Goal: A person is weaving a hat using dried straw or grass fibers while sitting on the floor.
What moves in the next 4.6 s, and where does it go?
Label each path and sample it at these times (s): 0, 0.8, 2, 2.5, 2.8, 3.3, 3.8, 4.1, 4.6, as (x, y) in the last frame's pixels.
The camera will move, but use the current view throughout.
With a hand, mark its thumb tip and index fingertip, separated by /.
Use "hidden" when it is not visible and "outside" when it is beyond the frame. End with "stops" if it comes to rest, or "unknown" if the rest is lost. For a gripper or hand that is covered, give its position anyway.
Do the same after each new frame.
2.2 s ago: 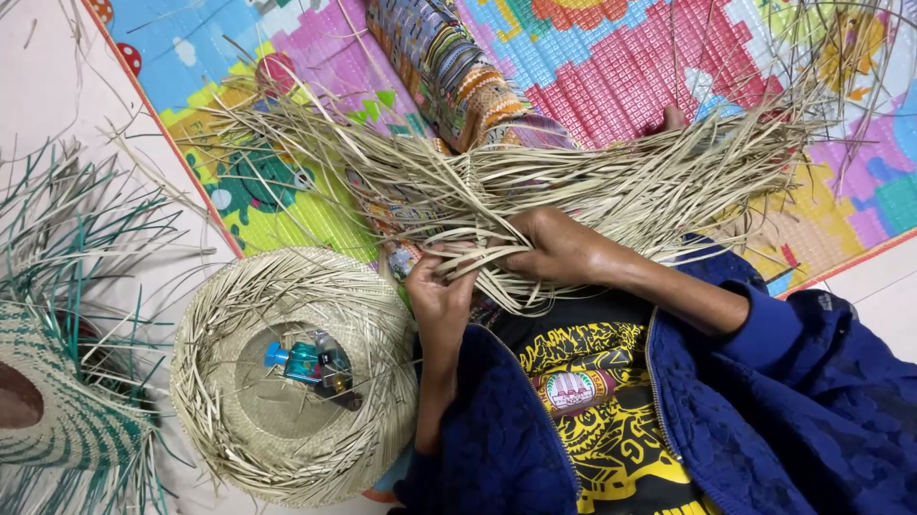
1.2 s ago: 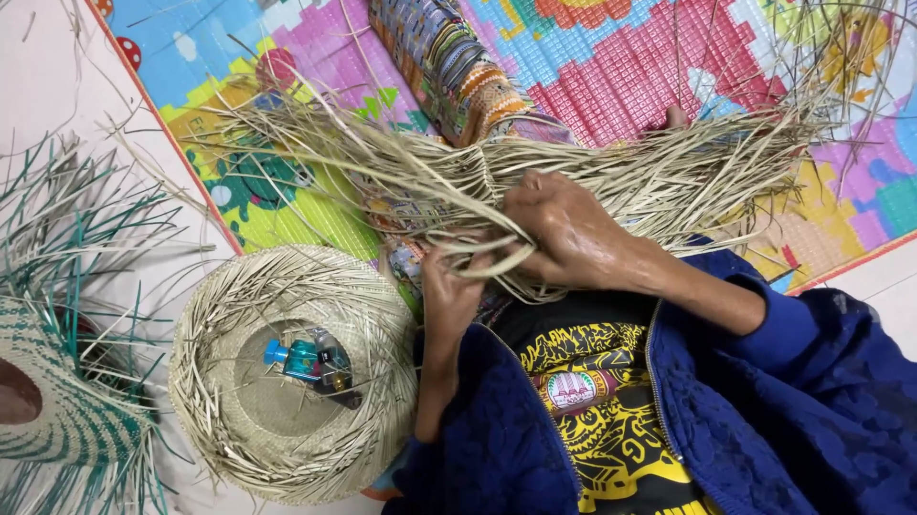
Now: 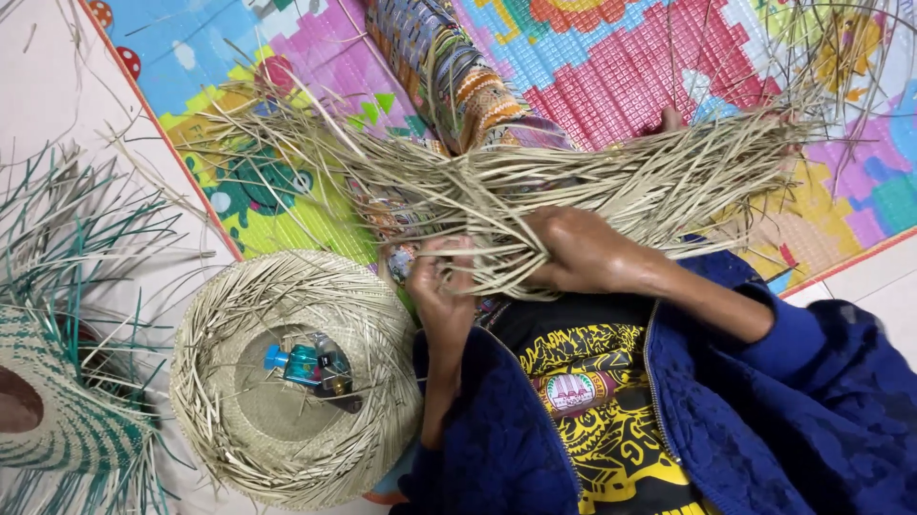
left hand: (470, 245)/(467, 237) (468, 233)/(459, 227) (447, 289)/(454, 275) (460, 247)/(464, 246) (462, 248)/(466, 247) (465, 252)/(453, 253) (478, 259)/(480, 258) (465, 263)/(471, 249) (442, 251)/(454, 255)
right hand: (529, 278)/(537, 254) (495, 294)/(503, 236) (498, 265)/(523, 254) (500, 267)/(523, 255) (502, 268)/(523, 255) (504, 267)/(525, 255) (498, 261)/(525, 263) (505, 280)/(530, 262) (586, 243)/(587, 221)

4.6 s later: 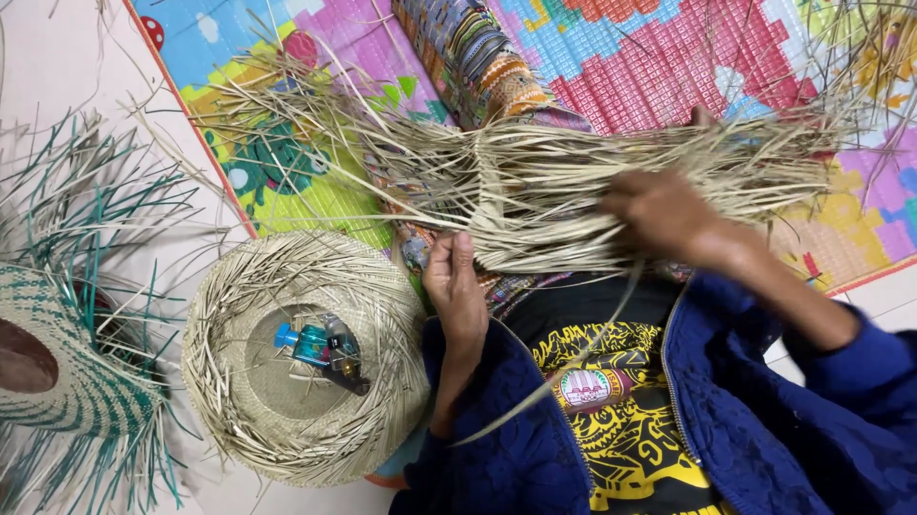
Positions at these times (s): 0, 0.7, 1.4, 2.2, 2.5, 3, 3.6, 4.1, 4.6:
straw weaving with long loose strands: (490, 192) (507, 196) (508, 194) (511, 193) (517, 183) (506, 192) (502, 198) (499, 195) (507, 189)
left hand: (462, 236)/(475, 240) (494, 248)/(504, 268) (511, 243)/(506, 252) (510, 229)/(504, 215) (496, 222)/(499, 221) (462, 243)/(449, 242) (478, 256)/(482, 258) (474, 257)/(490, 260) (484, 261)/(498, 253)
right hand: (607, 235)/(610, 213) (537, 286)/(521, 226) (519, 235)/(507, 224) outside/(460, 503) (477, 281)/(468, 257) (528, 267)/(535, 252) (524, 268)/(530, 269) (530, 261)/(535, 250) (472, 253)/(481, 251)

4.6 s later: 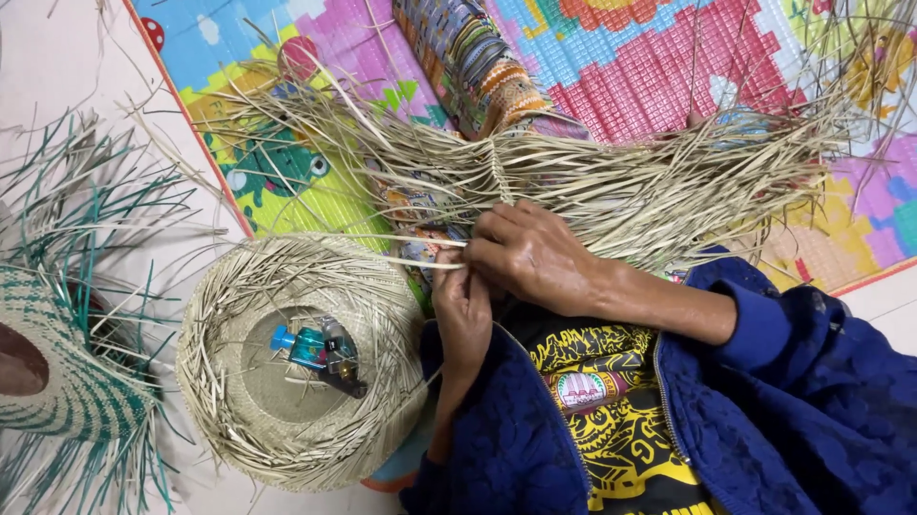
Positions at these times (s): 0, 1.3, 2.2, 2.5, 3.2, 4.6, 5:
left hand: (480, 267)/(493, 258) (507, 252)/(511, 259) (489, 241)/(495, 246) (507, 252)/(512, 265) (517, 249)/(500, 249) (515, 250)/(510, 254) (490, 239)/(487, 248)
right hand: (468, 259)/(477, 256) (502, 248)/(510, 258) (518, 268)/(520, 255) (540, 269)/(534, 244) (503, 269)/(516, 273) (518, 239)/(527, 254) (514, 223)/(519, 203)

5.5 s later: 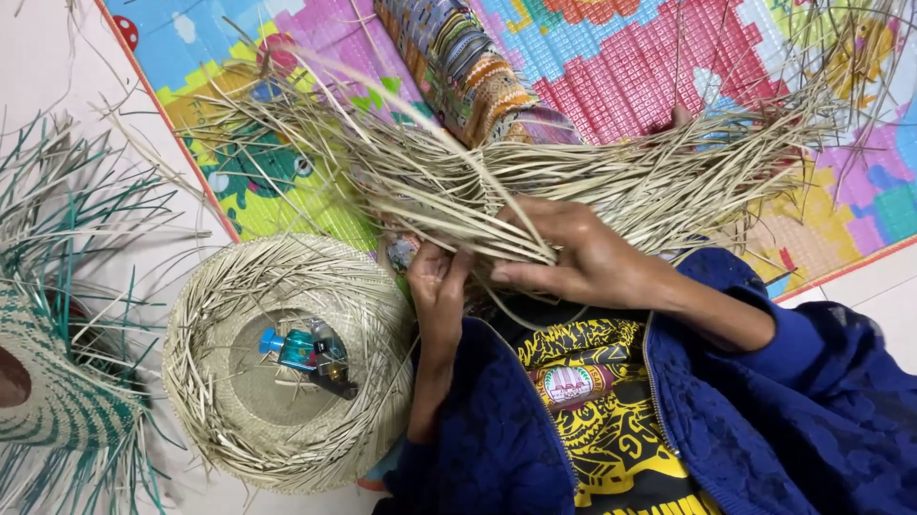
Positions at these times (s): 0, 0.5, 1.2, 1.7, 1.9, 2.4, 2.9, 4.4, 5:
left hand: (471, 247)/(473, 240) (476, 248)/(490, 253) (485, 259)/(480, 243) (495, 258)/(489, 262) (490, 262)/(481, 267) (458, 269)/(463, 289) (476, 265)/(471, 249) (485, 267)/(475, 249) (450, 249)/(423, 253)
right hand: (494, 278)/(487, 252) (505, 269)/(517, 253) (484, 272)/(490, 261) (483, 236)/(494, 232) (457, 255)/(464, 247) (484, 271)/(489, 266) (508, 277)/(514, 272) (497, 258)/(512, 249) (511, 261)/(520, 243)

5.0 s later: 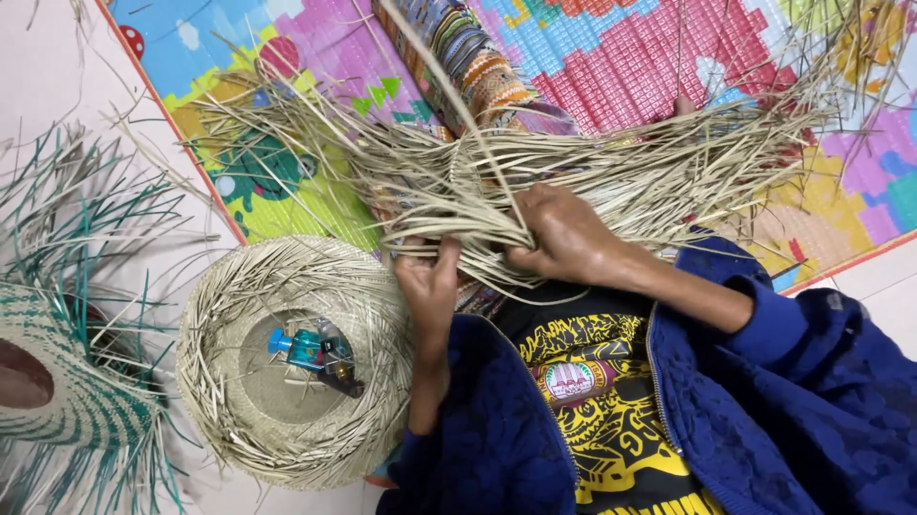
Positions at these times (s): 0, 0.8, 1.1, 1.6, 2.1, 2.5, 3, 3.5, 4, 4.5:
straw weaving with long loose strands: (473, 195) (487, 204) (491, 201) (475, 212) (485, 201) stops
left hand: (455, 245)/(430, 250) (486, 243)/(486, 239) (483, 235)/(477, 232) (472, 249)/(476, 251) (479, 236)/(475, 236) (450, 215)/(447, 211) (156, 246)/(198, 249) (458, 268)/(461, 257) (463, 251)/(454, 252) (477, 261)/(474, 263)
right hand: (516, 255)/(526, 238) (600, 233)/(651, 163) (500, 255)/(501, 244) (484, 241)/(490, 239) (495, 238)/(500, 239) (502, 247)/(499, 242) (487, 256)/(503, 235) (481, 265)/(503, 250) stops

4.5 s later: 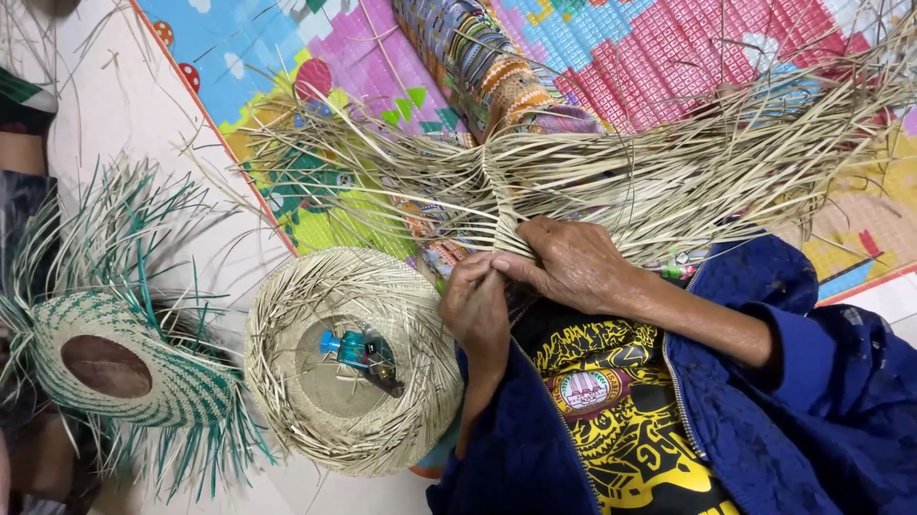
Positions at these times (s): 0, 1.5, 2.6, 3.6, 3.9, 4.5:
straw weaving with long loose strands: (502, 200) (477, 200) (486, 212) (481, 213) (484, 210) (499, 199)
left hand: (500, 261)/(497, 263) (463, 259)/(447, 264) (475, 267)/(458, 261) (464, 254)/(472, 254) (474, 247)/(486, 242) (506, 236)/(496, 222)
right hand: (503, 265)/(528, 251) (495, 296)/(507, 222) (562, 274)/(543, 263) (515, 290)/(489, 256) (500, 293)/(486, 237) (514, 223)/(507, 215)

